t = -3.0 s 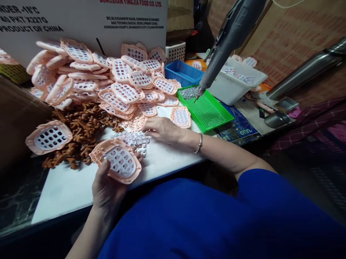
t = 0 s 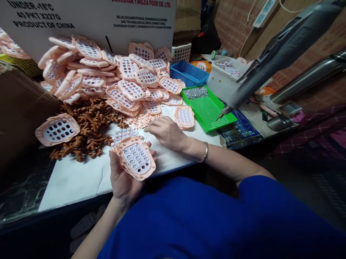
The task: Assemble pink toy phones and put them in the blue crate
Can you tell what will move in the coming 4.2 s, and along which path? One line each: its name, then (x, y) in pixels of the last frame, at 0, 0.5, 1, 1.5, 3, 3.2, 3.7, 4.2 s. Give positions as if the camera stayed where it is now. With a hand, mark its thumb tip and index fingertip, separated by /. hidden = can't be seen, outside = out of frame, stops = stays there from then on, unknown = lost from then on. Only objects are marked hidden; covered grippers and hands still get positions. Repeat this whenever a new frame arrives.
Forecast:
pink toy phone front shell: (136, 158) (133, 156) (139, 146) (135, 148) (132, 150) (136, 147) (129, 151) (122, 161)
white toy phone keypad: (136, 157) (133, 155) (141, 146) (137, 148) hidden hidden hidden hidden
pink toy phone front shell: hidden hidden hidden hidden hidden (138, 95) (128, 90) (126, 125)
left hand: (112, 148)/(134, 138) (107, 146)/(130, 135) (128, 140)/(142, 133) (116, 144)/(133, 131) (111, 138)/(133, 132) (114, 134)/(140, 128) (105, 141)/(124, 129) (87, 142)/(115, 128)
right hand: (147, 135)/(143, 134) (153, 134)/(153, 134) (152, 156)/(149, 156) (152, 164)/(145, 158) (170, 79)/(168, 82) (153, 97)/(151, 98) (134, 99)/(127, 89) (114, 99)/(105, 106)

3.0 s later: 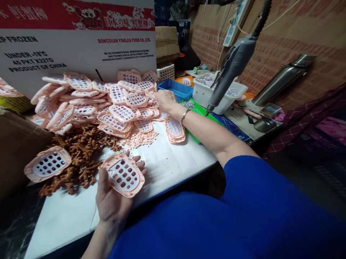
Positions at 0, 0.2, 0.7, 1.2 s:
pink toy phone front shell: (124, 175) (129, 170) (122, 175) (115, 188)
pink toy phone front shell: hidden (127, 119) (118, 113) (115, 152)
left hand: (100, 167)/(124, 155) (106, 160)/(132, 149) (95, 169)/(116, 152) (76, 174)/(106, 154)
right hand: (157, 98)/(156, 100) (141, 119)/(140, 119) (125, 121)/(117, 112) (101, 131)/(93, 137)

